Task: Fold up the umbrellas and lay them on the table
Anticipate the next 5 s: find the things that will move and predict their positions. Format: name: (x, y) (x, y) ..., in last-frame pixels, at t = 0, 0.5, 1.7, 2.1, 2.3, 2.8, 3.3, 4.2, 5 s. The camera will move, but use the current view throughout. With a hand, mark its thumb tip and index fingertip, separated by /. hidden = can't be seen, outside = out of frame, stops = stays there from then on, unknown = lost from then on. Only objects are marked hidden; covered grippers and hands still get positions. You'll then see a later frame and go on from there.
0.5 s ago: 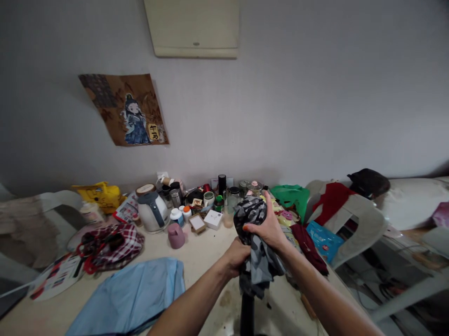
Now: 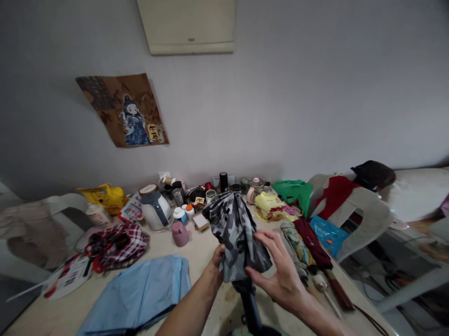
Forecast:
gray camouflage umbrella: (237, 241) hidden (271, 250) (274, 252) (274, 251) (270, 249) (272, 242) (270, 239) (259, 250)
right hand: (253, 261)/(255, 237) (272, 244)/(268, 228) (274, 206)/(288, 181) (270, 205)/(291, 187) (273, 205)/(291, 190) (279, 210)/(288, 194) (278, 210)/(284, 204) (274, 210)/(281, 205) (257, 222)/(264, 211)

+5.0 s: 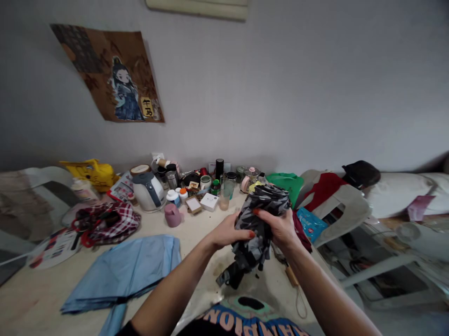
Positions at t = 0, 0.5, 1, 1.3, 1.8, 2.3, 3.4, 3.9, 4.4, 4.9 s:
gray camouflage umbrella: (254, 233) (254, 233) (255, 234) (255, 228) (267, 227) (267, 219) (253, 222) (251, 228) (251, 226) (255, 235)
left hand: (258, 238)/(256, 219) (256, 246)/(261, 239) (258, 265)/(261, 255) (258, 254)/(257, 247) (260, 262)/(262, 266) (257, 257)/(255, 243) (256, 249)/(256, 237) (257, 259)/(260, 246) (253, 248)/(255, 241) (260, 258)/(256, 235)
right hand: (256, 208)/(262, 198) (259, 202)/(263, 198) (258, 202)/(263, 197) (256, 203)/(263, 200) (273, 211)/(268, 204) (262, 211)/(266, 206) (242, 236)/(243, 227) (243, 245)/(243, 231) (243, 240)/(246, 224) (248, 220)/(253, 213)

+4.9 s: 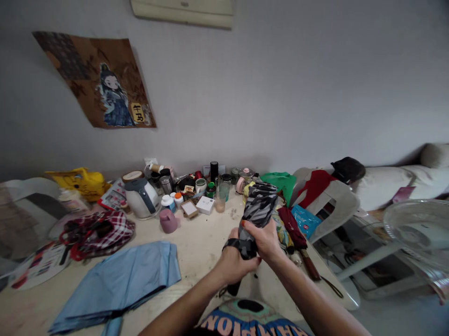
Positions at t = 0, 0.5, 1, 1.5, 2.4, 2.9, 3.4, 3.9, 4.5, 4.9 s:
gray camouflage umbrella: (250, 233) (250, 238) (253, 241) (246, 238) (247, 238) (249, 237) (255, 239) (246, 236) (244, 235) (239, 233)
left hand: (256, 256)/(252, 234) (254, 265)/(252, 257) (245, 267)/(256, 262) (252, 254)/(251, 247) (240, 250)/(254, 250) (247, 252)/(254, 252) (250, 255)/(261, 254) (244, 250)/(254, 246) (249, 247)/(244, 241) (248, 246)/(243, 239)
right hand: (243, 220)/(248, 212) (256, 222)/(246, 214) (266, 229)/(243, 205) (243, 213)/(248, 211) (243, 219)/(245, 215) (247, 217)/(249, 213) (249, 237)/(240, 230) (253, 234)/(258, 243) (261, 238)/(268, 250) (254, 245)/(258, 256)

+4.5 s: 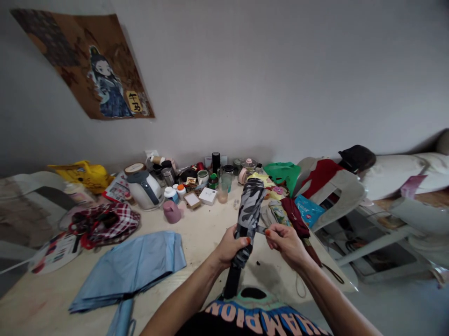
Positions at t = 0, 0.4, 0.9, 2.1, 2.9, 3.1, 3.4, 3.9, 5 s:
gray camouflage umbrella: (246, 227) (243, 227) (240, 230) (251, 223) (302, 229) (291, 224) (292, 259) stops
light blue umbrella: (132, 270) (132, 270) (132, 270) (132, 270) (132, 270) (132, 270) (132, 272) (105, 322) (202, 248)
left hand: (252, 238)/(247, 232) (250, 237)/(245, 231) (252, 237)/(247, 228) (250, 227)/(242, 219) (206, 245)/(201, 240) (170, 258)/(163, 254) (136, 304)/(121, 307) (104, 294)/(104, 286) (195, 209)/(191, 202)
right hand: (264, 230)/(271, 242) (257, 237)/(260, 247) (255, 239)/(264, 252) (249, 232)/(250, 227) (296, 247)/(300, 241) (292, 240)/(300, 231) (268, 240)/(273, 231) (243, 248)/(243, 241) (294, 216)/(293, 219)

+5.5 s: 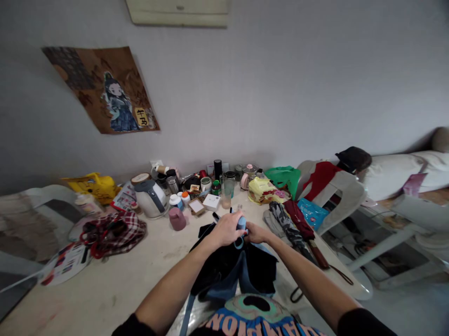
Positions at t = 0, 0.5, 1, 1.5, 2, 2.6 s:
light blue umbrella: (233, 266) (231, 260) (223, 233) (228, 252) (223, 243) (236, 248)
left hand: (245, 230)/(244, 220) (234, 248)/(235, 237) (203, 222)/(207, 221) (210, 241)/(216, 239) (205, 229)/(208, 229) (227, 218)/(231, 220)
right hand: (245, 241)/(234, 230) (240, 239)/(241, 235) (280, 200)/(285, 204) (275, 218)/(280, 222) (280, 219)/(284, 224) (251, 228)/(247, 220)

